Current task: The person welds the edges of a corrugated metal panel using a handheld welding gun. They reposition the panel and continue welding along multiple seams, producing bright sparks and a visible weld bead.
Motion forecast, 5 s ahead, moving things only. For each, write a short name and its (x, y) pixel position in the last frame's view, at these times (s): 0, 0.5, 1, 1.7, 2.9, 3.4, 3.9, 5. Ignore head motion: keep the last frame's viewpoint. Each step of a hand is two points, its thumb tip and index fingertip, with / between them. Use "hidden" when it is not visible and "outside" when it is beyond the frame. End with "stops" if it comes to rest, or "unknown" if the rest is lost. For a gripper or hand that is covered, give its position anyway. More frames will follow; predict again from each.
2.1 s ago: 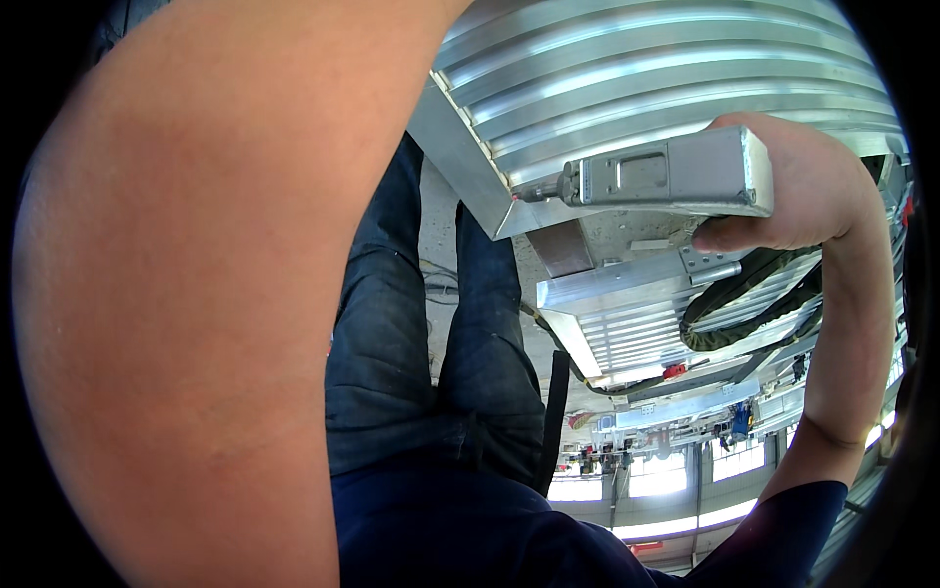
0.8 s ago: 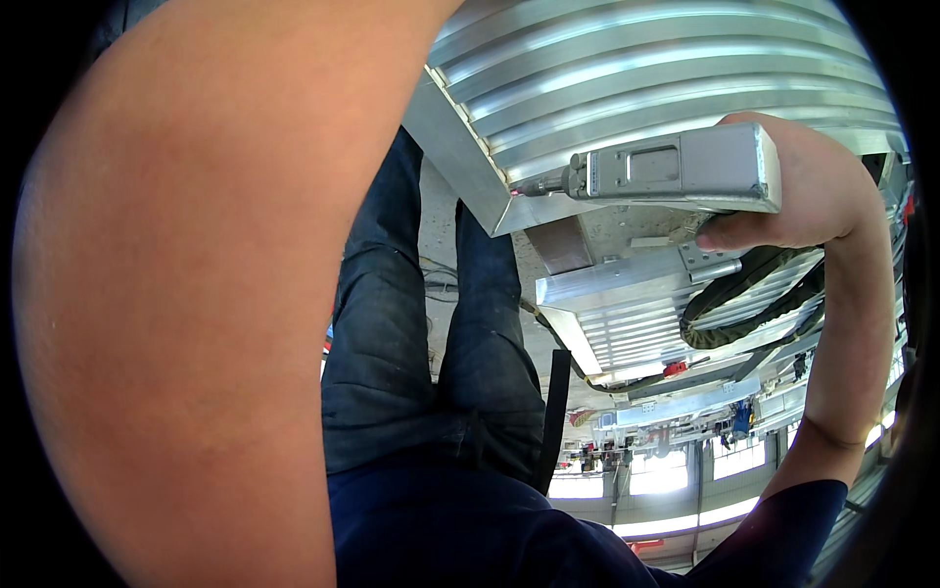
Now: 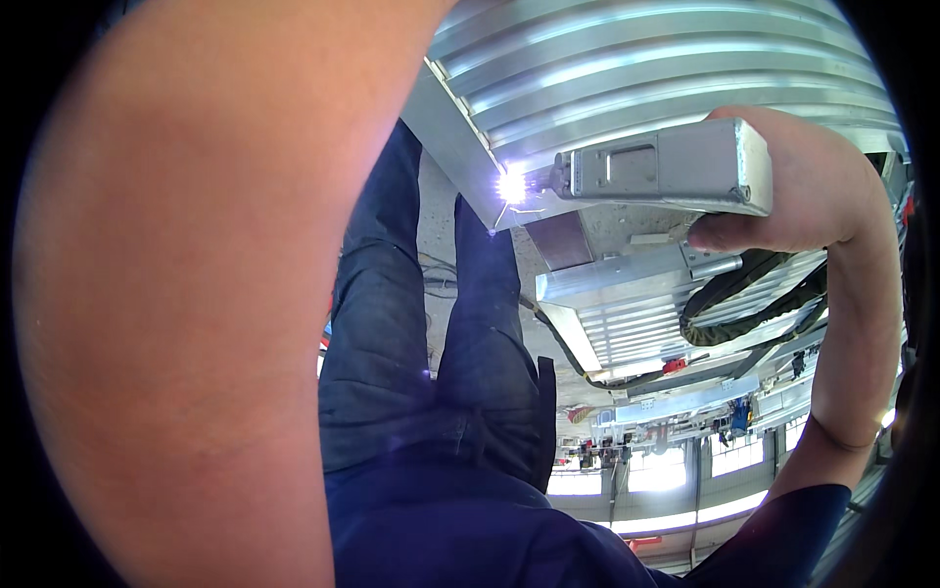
silver handheld welding gun: (661, 168) (656, 163) (665, 157) (701, 163) (672, 178) (670, 178) (722, 163) (664, 367)
right hand: (713, 237)/(690, 152) (709, 231)/(686, 142) (722, 238)/(701, 140) (713, 245)/(698, 163) (681, 265)/(674, 172) (679, 272)/(687, 172) (726, 245)/(723, 166) (652, 428)/(620, 366)

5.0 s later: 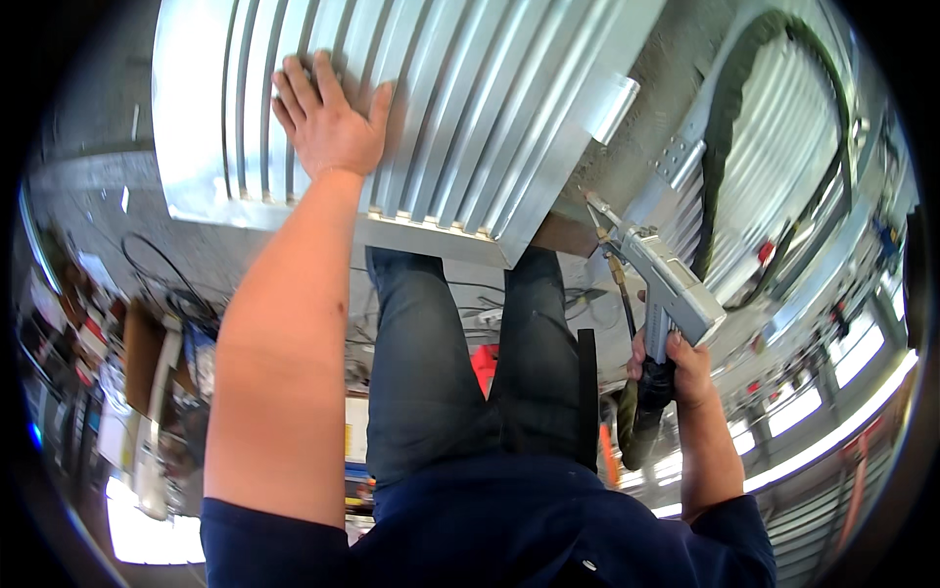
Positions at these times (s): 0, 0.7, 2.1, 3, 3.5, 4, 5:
silver handheld welding gun: (668, 282) (467, 382) (418, 199) (410, 226) (407, 234) (406, 247) (386, 243)
left hand: (390, 87)/(318, 52) (456, 8)/outside unknown
right hand: (673, 336)/(643, 301) (446, 425)/(430, 409) (359, 203)/(400, 217) (362, 235)/(387, 226) (363, 250)/(386, 231) (361, 259)/(380, 235) (332, 272)/(371, 248)

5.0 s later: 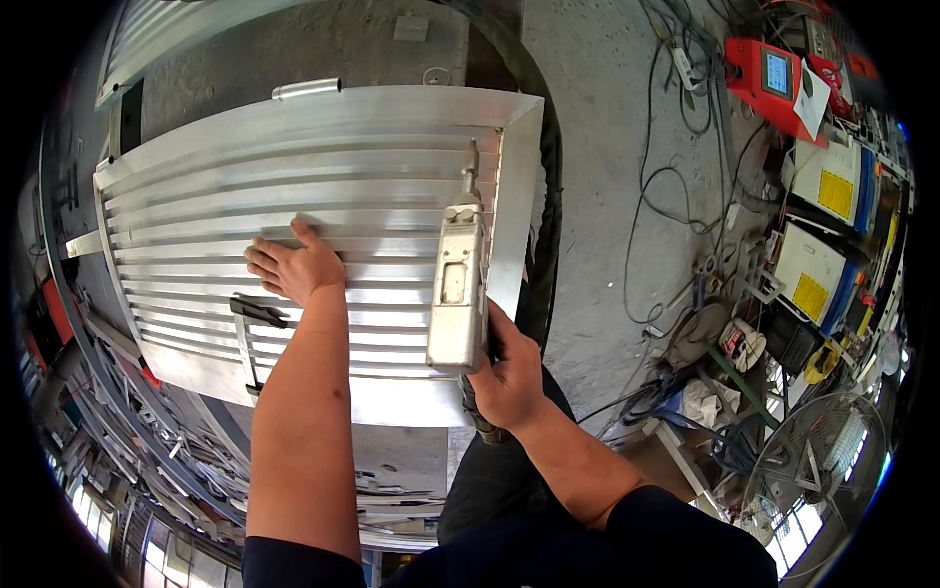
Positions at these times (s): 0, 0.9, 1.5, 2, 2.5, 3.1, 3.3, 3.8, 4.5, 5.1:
silver handheld welding gun: (460, 287) (739, 296) hidden hidden hidden hidden hidden hidden hidden (352, 56)
right hand: (461, 350)/(476, 293) (752, 345)/(732, 327) unknown

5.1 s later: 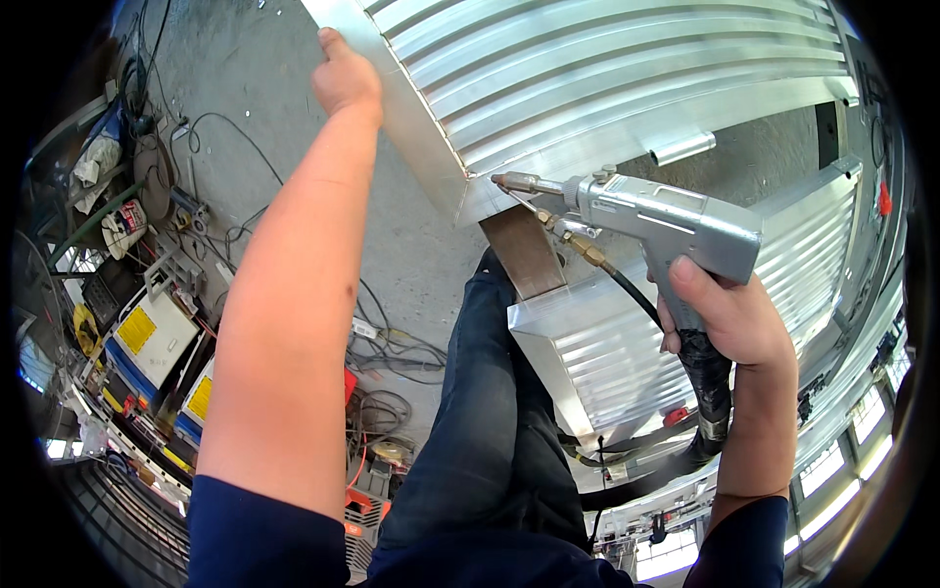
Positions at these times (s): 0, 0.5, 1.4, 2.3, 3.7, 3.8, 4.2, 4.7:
silver handheld welding gun: (667, 225) (634, 202) (624, 200) (686, 190) (626, 175) (626, 176) (651, 171) (644, 170)
left hand: (321, 28)/(356, 57) (318, 31)/(350, 54) (355, 46)/(328, 59) (327, 34)/(355, 56) (337, 35)/(352, 57) (338, 32)/(357, 55) (332, 34)/(355, 65) (328, 34)/(354, 63)
right hand: (672, 258)/(653, 262) (633, 237)/(618, 233) (614, 242)/(609, 233) (704, 235)/(677, 249) (620, 210)/(624, 240) (621, 209)/(624, 238) (665, 215)/(651, 233) (651, 208)/(644, 241)

